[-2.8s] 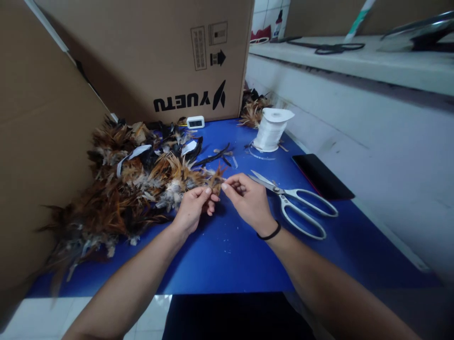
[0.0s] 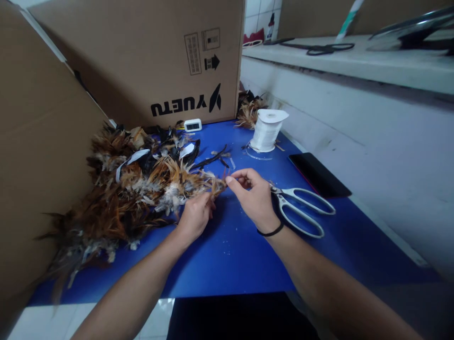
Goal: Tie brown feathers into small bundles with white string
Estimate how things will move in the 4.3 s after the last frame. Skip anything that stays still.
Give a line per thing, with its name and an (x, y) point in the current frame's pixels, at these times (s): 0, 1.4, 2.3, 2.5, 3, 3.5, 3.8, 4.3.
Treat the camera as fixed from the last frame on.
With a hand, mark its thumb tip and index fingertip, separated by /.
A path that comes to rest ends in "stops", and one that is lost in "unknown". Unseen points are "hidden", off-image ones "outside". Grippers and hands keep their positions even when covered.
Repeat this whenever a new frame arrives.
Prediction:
left hand: (210, 200)/(216, 207) (209, 189)/(215, 196) (217, 195)/(218, 203) (217, 195)/(217, 203) (218, 196)/(219, 204) (214, 194)/(213, 202) stops
right hand: (229, 179)/(231, 180) (227, 181)/(227, 180) (215, 192)/(220, 197) (215, 193)/(219, 196) (222, 184)/(224, 183) (220, 190)/(219, 185) (214, 195)/(215, 192) (216, 192)/(217, 194)

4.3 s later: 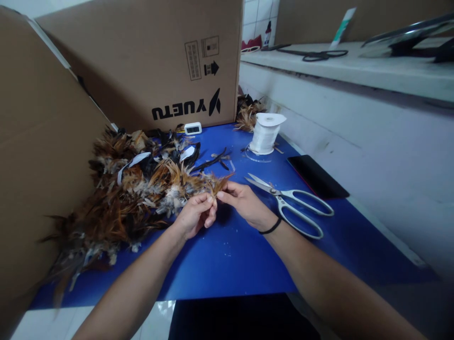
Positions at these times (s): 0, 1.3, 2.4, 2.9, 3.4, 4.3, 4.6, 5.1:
strung bunch of brown feathers: (215, 186) (214, 187) (202, 182) (205, 182) (206, 182) (205, 180) (209, 184) (209, 183)
left hand: (215, 197)/(214, 207) (217, 198)/(217, 204) (200, 186)/(202, 187) (205, 188)/(207, 191) (206, 189)/(207, 193) unknown
right hand: (217, 194)/(217, 196) (217, 195)/(220, 193) (216, 200)/(218, 202) (219, 189)/(221, 191) (218, 190)/(220, 184) (220, 186)/(222, 187) (217, 191)/(219, 191) (224, 180)/(228, 187)

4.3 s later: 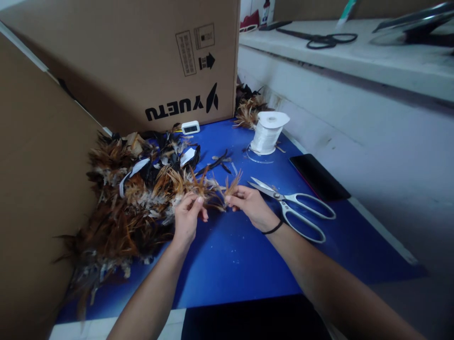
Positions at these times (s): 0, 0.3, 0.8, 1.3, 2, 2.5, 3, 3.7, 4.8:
right hand: (225, 197)/(227, 196) (223, 202)/(224, 201) (229, 191)/(233, 197) (222, 202)/(222, 201) (222, 205)/(222, 202) (220, 207)/(222, 202) (221, 204)/(222, 200) (220, 204)/(224, 208) (222, 200)/(224, 202)

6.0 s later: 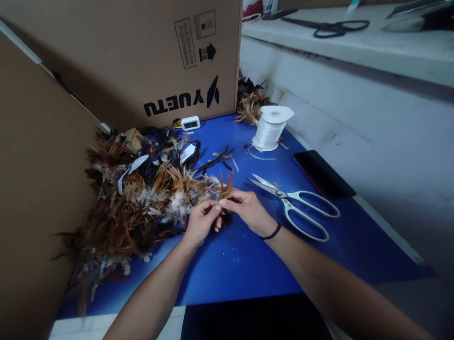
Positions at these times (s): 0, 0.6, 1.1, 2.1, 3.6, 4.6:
strung bunch of brown feathers: (216, 191) (218, 193) (217, 192) (205, 186) (204, 187) (210, 192)
left hand: (221, 206)/(223, 212) (221, 205)/(222, 215) (222, 206)/(221, 211) (207, 196)/(205, 199) (208, 197)/(207, 199) (217, 204)/(216, 205)
right hand: (221, 201)/(223, 206) (221, 204)/(221, 208) (222, 203)/(223, 206) (233, 199)/(226, 198) (230, 205)/(230, 210) (232, 196)/(234, 187)

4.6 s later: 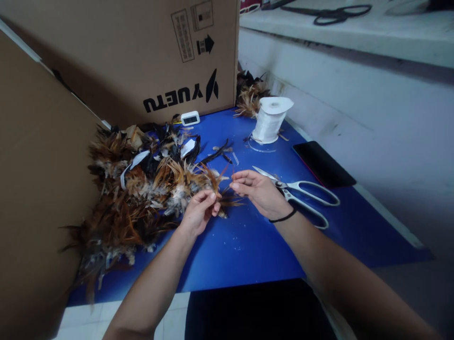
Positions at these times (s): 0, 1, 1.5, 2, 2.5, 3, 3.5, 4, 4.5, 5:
left hand: (217, 194)/(217, 196) (224, 199)/(224, 203) (225, 199)/(226, 205) (227, 200)/(227, 206) (227, 201)/(227, 205) (223, 198)/(225, 201) (225, 198)/(225, 201) (220, 195)/(219, 196) stops
right hand: (232, 186)/(234, 178) (230, 185)/(235, 180) (230, 185)/(235, 180) (230, 186)/(234, 180) (230, 188)/(232, 182) (228, 190)/(230, 185) (228, 190)/(230, 186) (227, 188)/(229, 191) (237, 177)/(237, 181) (247, 169)/(246, 173)

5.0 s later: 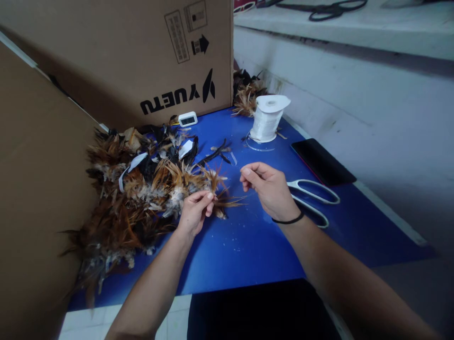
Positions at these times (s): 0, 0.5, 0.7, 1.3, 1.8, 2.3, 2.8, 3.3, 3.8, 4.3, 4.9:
strung bunch of brown feathers: (211, 183) (213, 184) (213, 184) (213, 183) (212, 182) (209, 181) (209, 181) (206, 179) (196, 179) (193, 179) (208, 182)
left hand: (214, 195)/(215, 197) (216, 195)/(217, 197) (217, 195)/(217, 198) (216, 195)/(217, 198) (214, 194)/(215, 197) (211, 193)/(212, 195) (211, 193)/(210, 197) (208, 191)/(208, 193) (199, 188)/(201, 190) (196, 188)/(199, 190) (211, 193)/(213, 193)
right hand: (244, 169)/(242, 173) (227, 186)/(228, 190) (230, 185)/(231, 190) (231, 185)/(233, 190) (226, 199)/(230, 204) (228, 195)/(233, 201) (228, 207)/(230, 212) (233, 192)/(237, 195) (229, 160)/(234, 163) (167, 121)/(168, 121) (208, 191)/(213, 192)

